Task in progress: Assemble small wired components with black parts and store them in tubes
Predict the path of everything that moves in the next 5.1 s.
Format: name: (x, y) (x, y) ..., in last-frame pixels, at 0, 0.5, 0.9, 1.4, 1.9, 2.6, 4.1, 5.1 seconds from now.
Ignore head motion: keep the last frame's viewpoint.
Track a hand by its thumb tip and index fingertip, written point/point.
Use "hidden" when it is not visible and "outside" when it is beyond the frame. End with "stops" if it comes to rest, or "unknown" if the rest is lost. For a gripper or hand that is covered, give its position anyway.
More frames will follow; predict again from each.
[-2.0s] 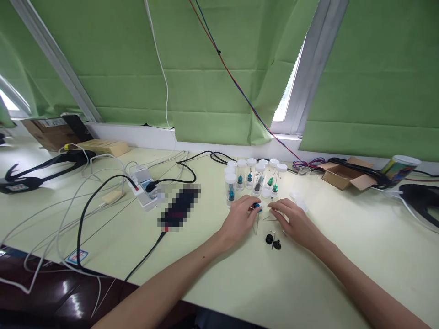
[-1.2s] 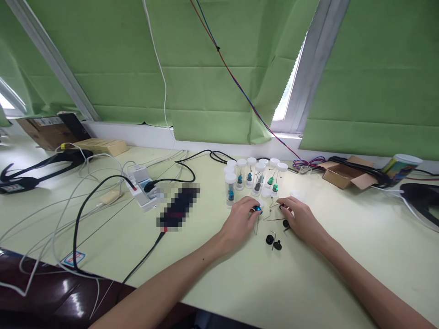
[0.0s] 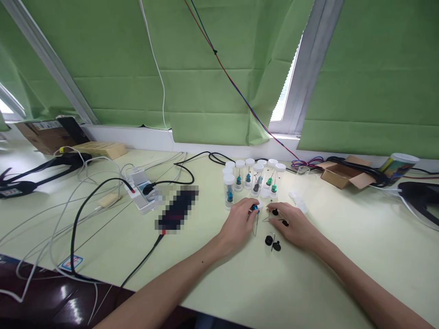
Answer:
small blue component: (256, 207) (257, 210) (257, 211) (260, 212) (263, 212) stops
left hand: (256, 209)/(262, 206) (259, 212)/(264, 207) (260, 214)/(264, 209) (264, 213)/(266, 212) (268, 213)/(271, 214) (250, 207)/(255, 199) (253, 206)/(257, 210) (247, 202)/(250, 212)

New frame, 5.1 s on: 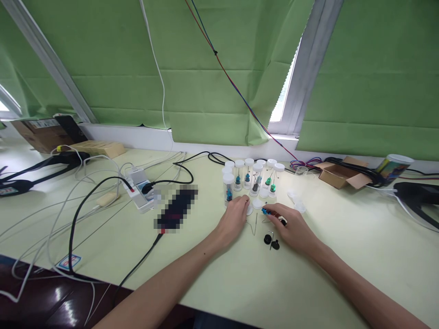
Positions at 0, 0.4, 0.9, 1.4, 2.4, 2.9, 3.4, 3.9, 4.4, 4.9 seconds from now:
small blue component: (265, 211) (265, 211) (265, 210) (264, 211) (252, 200) stops
left hand: (246, 202)/(248, 211) (245, 203)/(251, 203) (256, 204)/(258, 208) (266, 213)/(269, 217) (257, 203)/(254, 201) (256, 199)/(255, 199) (252, 195)/(252, 196) (253, 197)/(253, 197) (256, 199)/(254, 198) (257, 201)/(254, 199)
right hand: (270, 214)/(263, 211) (270, 214)/(263, 211) (270, 213)/(264, 209) (268, 218)/(264, 209) (270, 227)/(274, 231) (272, 222)/(274, 228) (273, 216)/(275, 223) (273, 214)/(271, 220) (279, 209)/(272, 208) (278, 211)/(269, 204)

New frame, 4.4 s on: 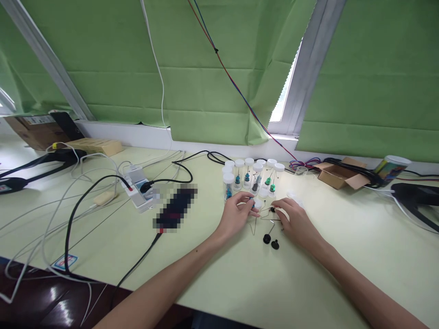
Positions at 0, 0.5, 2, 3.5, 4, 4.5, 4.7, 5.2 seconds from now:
thin metal pin: hidden hidden hidden hidden hidden hidden (269, 202) (279, 203)
right hand: (278, 210)/(271, 208) (277, 211)/(268, 204) (266, 209)/(265, 208) (271, 211)/(264, 214) (269, 210)/(267, 215) (270, 206)/(267, 209) (271, 203)/(268, 205) (281, 197)/(278, 196)

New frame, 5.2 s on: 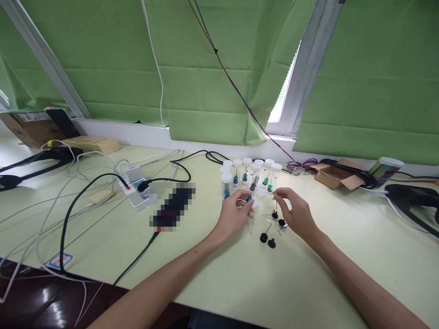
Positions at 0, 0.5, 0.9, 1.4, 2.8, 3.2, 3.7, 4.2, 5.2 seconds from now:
small blue component: (249, 198) (256, 208) (258, 211) (259, 213) (262, 214) (263, 217) (257, 210) (248, 192) (248, 194)
thin metal pin: (276, 203) (269, 206) (267, 208) (267, 208) (268, 209) (268, 212) (261, 201) (252, 184) (251, 186)
left hand: (254, 201)/(253, 198) (261, 211)/(262, 210) (263, 215)/(264, 212) (264, 216)/(267, 213) (268, 217)/(270, 214) (271, 222)/(271, 216) (263, 212)/(263, 212) (253, 196)/(253, 191) (253, 198)/(253, 192)
right hand: (278, 197)/(275, 195) (277, 203)/(275, 199) (278, 205)/(276, 200) (278, 205)/(275, 201) (275, 202)/(272, 194) (274, 203)/(267, 191) (278, 199)/(272, 188) (281, 200)/(276, 204) (249, 214)/(250, 221)

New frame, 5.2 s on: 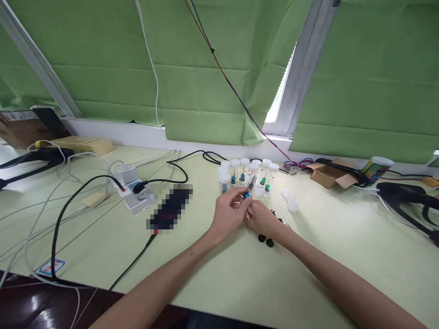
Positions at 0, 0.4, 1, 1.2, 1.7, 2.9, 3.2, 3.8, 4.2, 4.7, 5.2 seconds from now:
small blue component: (246, 195) (247, 195) (241, 191) (242, 191) (244, 192) (248, 198) (248, 199) (253, 210) (254, 210) (254, 212) (254, 214)
thin metal pin: (249, 186) (249, 187) (244, 183) (244, 183) (246, 184) (250, 191) (250, 192) (252, 200) (253, 200) (253, 202) (254, 205)
left hand: (251, 198)/(251, 193) (252, 199)/(252, 193) (247, 194)/(246, 188) (248, 195)/(247, 189) (250, 196)/(249, 191) (252, 202)/(253, 197) (254, 202)/(252, 198) (260, 203)/(259, 207) (257, 200)/(258, 210) (259, 202)/(260, 208) (259, 203)/(259, 212)
right hand: (247, 214)/(248, 221) (246, 214)/(247, 221) (245, 209)/(245, 215) (244, 211)/(244, 216) (245, 212)/(244, 217) (253, 215)/(251, 220) (256, 209)/(252, 211) (264, 202)/(259, 200) (262, 205)/(256, 203) (260, 207)/(252, 206) (259, 207)/(252, 207)

